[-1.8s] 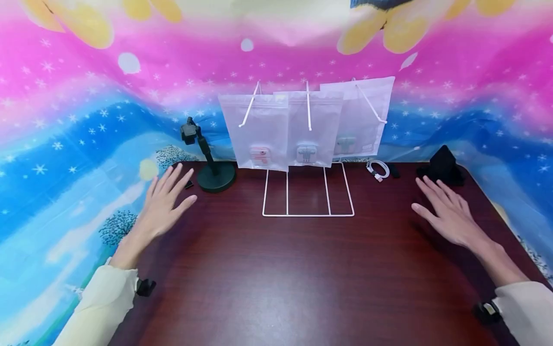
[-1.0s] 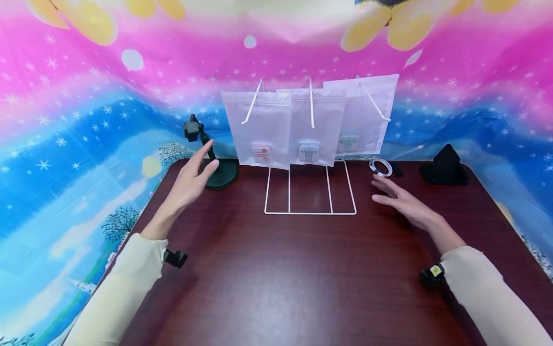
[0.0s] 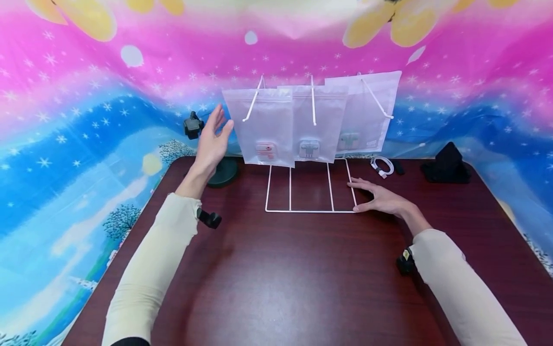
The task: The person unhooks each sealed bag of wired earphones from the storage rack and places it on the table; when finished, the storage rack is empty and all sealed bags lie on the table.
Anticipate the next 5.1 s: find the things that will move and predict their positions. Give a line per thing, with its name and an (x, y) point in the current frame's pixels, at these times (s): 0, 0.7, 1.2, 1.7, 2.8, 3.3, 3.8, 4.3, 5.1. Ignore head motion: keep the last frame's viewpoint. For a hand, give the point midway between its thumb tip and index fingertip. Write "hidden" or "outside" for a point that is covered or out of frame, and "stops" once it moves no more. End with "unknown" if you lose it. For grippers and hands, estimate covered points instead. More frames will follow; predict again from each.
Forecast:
sealed bag of pink earphones: (262, 127) (262, 125) (256, 135) (248, 154) (226, 192) (217, 199) (220, 213) (228, 222) (234, 228)
left hand: (223, 112) (228, 101) (224, 107) (214, 117) (191, 152) (182, 159) (189, 170) (201, 180) (210, 188)

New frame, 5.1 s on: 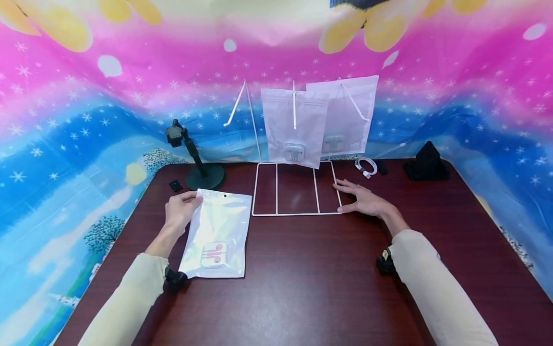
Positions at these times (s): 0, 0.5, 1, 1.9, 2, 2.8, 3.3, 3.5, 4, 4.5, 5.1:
sealed bag of light blue earphones: (295, 128) (295, 128) (295, 128) (295, 128) (295, 128) (294, 127) (293, 129) (292, 133) (294, 147) (293, 159) (292, 167)
left hand: (196, 194) (198, 198) (190, 191) (220, 137) (224, 132) (262, 108) (266, 109) (265, 109) (264, 122) (260, 131) (258, 137)

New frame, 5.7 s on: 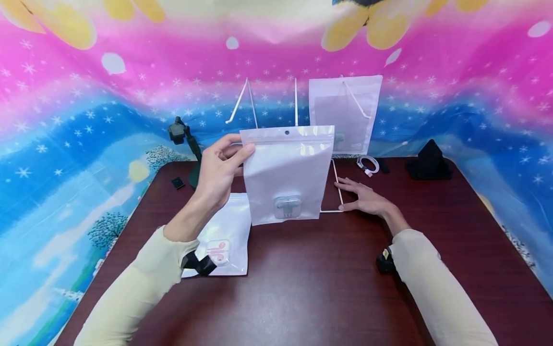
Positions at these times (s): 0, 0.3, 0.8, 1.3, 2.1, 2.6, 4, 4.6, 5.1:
sealed bag of light blue earphones: (287, 174) (260, 183) (201, 195) (148, 200) (135, 231) (142, 233) (156, 238) stops
left hand: (249, 143) (220, 156) (157, 176) (97, 184) (98, 191) (118, 191) (138, 189) (211, 165) (246, 173)

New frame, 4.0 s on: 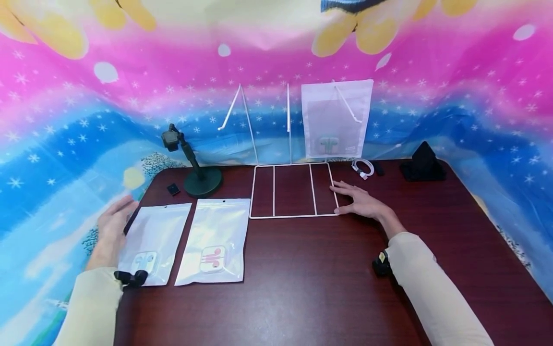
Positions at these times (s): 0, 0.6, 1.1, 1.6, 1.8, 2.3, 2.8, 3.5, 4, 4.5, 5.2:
sealed bag of mint green earphones: (335, 120) (335, 120) (335, 120) (335, 120) (335, 120) (335, 120) (335, 120) (335, 120) (335, 122) (340, 136) (349, 156)
left hand: (133, 196) (205, 171) (241, 177) (248, 190) stops

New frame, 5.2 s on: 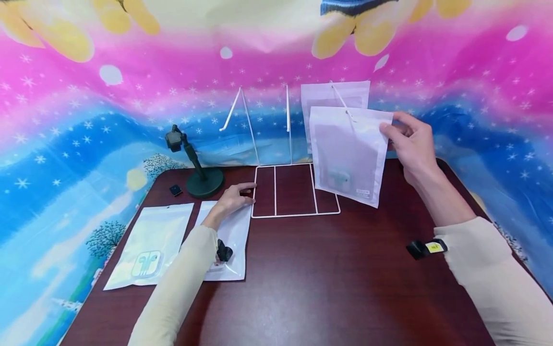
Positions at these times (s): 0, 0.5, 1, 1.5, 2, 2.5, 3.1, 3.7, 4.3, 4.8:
sealed bag of mint green earphones: (349, 155) (355, 164) (360, 167) (372, 186) (377, 199) (384, 214) (382, 228) (379, 230) stops
right hand: (375, 121) (382, 127) (391, 128) (398, 146) (401, 158) (401, 171) (393, 187) (394, 187) (400, 182) (390, 152)

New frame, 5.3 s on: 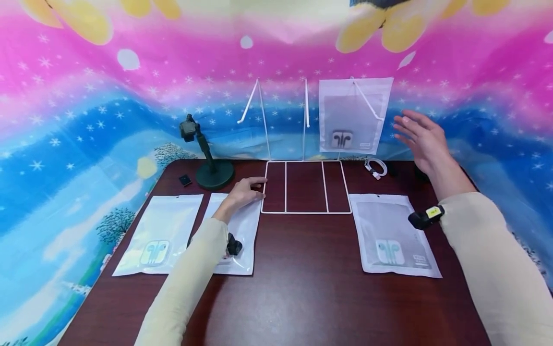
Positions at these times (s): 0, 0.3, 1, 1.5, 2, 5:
sealed bag of black earphones: (353, 116) (353, 116) (357, 123) (360, 132) (368, 148) hidden
right hand: (397, 114) (390, 101) (380, 96) (381, 103) (394, 118) unknown

